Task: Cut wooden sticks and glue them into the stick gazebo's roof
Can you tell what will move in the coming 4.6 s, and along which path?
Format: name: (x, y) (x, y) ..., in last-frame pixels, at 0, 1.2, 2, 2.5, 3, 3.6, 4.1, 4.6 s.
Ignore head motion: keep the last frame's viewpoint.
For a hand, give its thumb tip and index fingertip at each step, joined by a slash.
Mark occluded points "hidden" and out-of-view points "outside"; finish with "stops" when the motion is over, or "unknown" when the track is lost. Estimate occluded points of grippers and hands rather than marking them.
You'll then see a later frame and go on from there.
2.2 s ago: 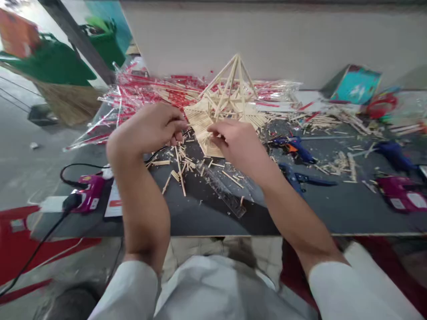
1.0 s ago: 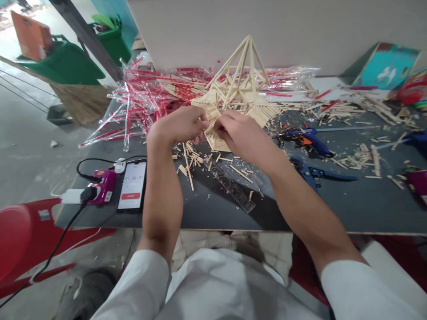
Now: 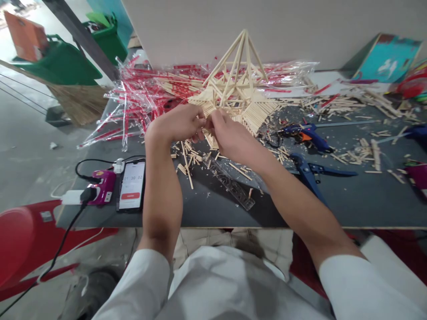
right hand: (225, 140)/(209, 128) (223, 138)/(209, 126) (235, 134)/(222, 123) (253, 141)/(241, 138) (233, 144)/(231, 136) (242, 139)/(230, 137) (227, 125)/(219, 130) (226, 124)/(222, 123)

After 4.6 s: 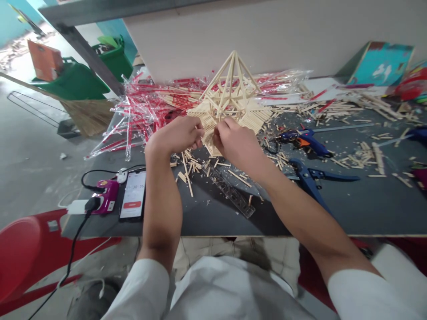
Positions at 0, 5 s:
left hand: (201, 136)/(200, 141) (140, 100)/(144, 98)
right hand: (221, 134)/(219, 133) (259, 113)/(263, 92)

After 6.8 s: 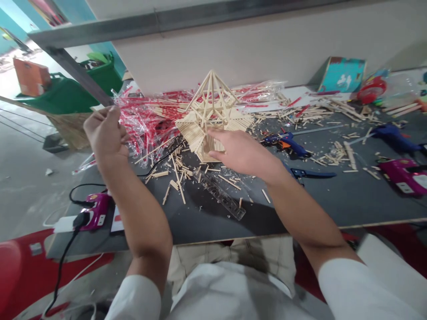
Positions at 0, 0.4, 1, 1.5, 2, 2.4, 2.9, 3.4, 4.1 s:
short wooden stick: hidden hidden hidden (218, 126) (217, 121) (214, 118) stops
left hand: (120, 110)/(117, 115) (132, 112)/(127, 112) (180, 114)/(187, 118) (213, 132)/(214, 133) (134, 120)/(119, 100) (186, 113)/(185, 107) (214, 124)/(211, 117) (210, 121)/(211, 120) (215, 117)/(215, 119)

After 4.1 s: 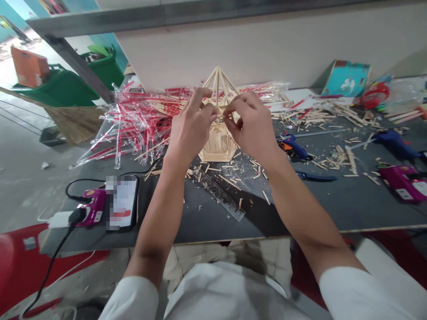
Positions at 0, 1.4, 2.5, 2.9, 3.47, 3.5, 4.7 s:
right hand: (225, 119)/(221, 115) (224, 120)/(228, 108) (224, 117)/(219, 110) (226, 116)/(220, 115) (223, 117)/(220, 113) (224, 117)/(220, 114) (223, 121)/(229, 110)

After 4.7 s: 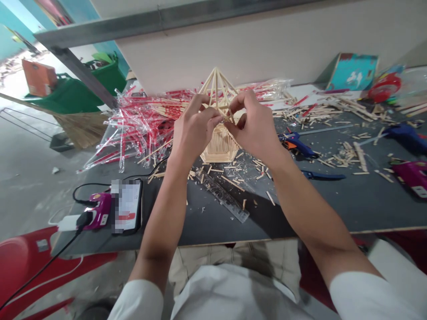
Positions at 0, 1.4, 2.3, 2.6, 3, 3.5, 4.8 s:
short wooden stick: (223, 116) (224, 118) (236, 118) (232, 122) (228, 120) (226, 120) (219, 120)
left hand: (219, 116)/(220, 119) (223, 116)/(219, 115) (232, 118)/(231, 119) (227, 121)/(227, 125) (223, 122)/(225, 124) (220, 120)/(221, 121) (212, 127)/(208, 103)
right hand: (223, 122)/(228, 110) (227, 125)/(230, 111) (235, 128)/(249, 117) (233, 129)/(246, 123) (231, 124)/(241, 123) (227, 122)/(242, 114) (228, 118)/(225, 121)

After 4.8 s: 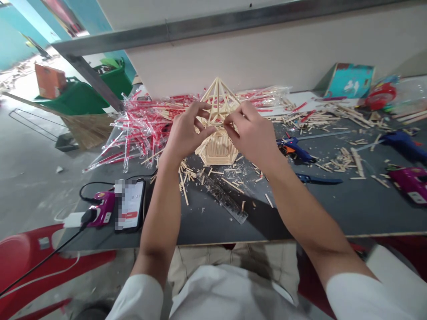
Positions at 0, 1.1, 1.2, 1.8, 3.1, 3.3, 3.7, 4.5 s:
left hand: (213, 130)/(210, 108) (214, 125)/(218, 124) (215, 125)/(219, 124) stops
right hand: (228, 123)/(225, 126) (224, 122)/(221, 121) (224, 123)/(222, 121) (223, 126)/(229, 116) (225, 124)/(230, 122) stops

